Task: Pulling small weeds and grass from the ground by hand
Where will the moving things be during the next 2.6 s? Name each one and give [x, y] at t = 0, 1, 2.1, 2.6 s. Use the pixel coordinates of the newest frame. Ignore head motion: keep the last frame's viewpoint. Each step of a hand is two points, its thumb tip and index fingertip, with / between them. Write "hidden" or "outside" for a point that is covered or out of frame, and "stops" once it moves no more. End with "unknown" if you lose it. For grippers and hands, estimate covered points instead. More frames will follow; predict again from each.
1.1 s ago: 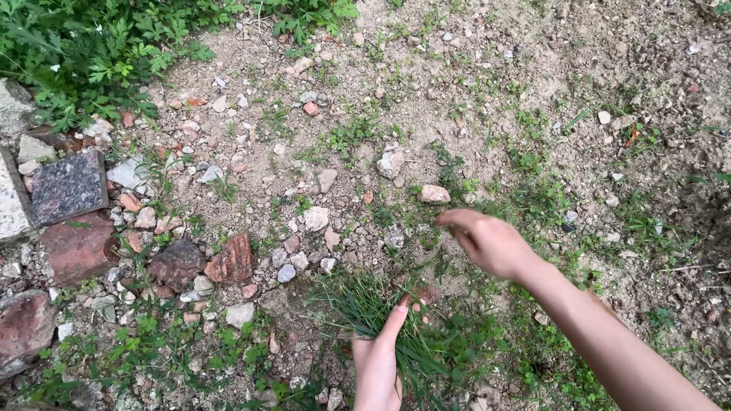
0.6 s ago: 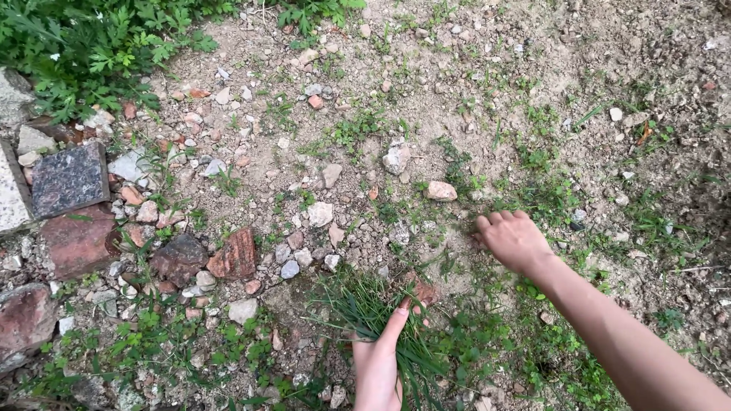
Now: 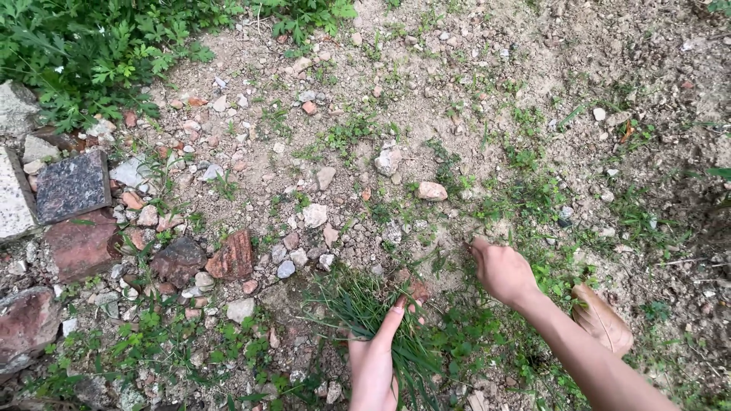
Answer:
bunch of green grass and weeds: [377, 317] [392, 325] [422, 322] [424, 318]
left hand: [397, 305]/[378, 301] [415, 311]/[389, 301] [456, 311]/[431, 301] [454, 307]/[434, 297]
right hand: [476, 249]/[475, 262] [468, 242]/[480, 233] [476, 266]/[478, 290] [492, 293]/[463, 281]

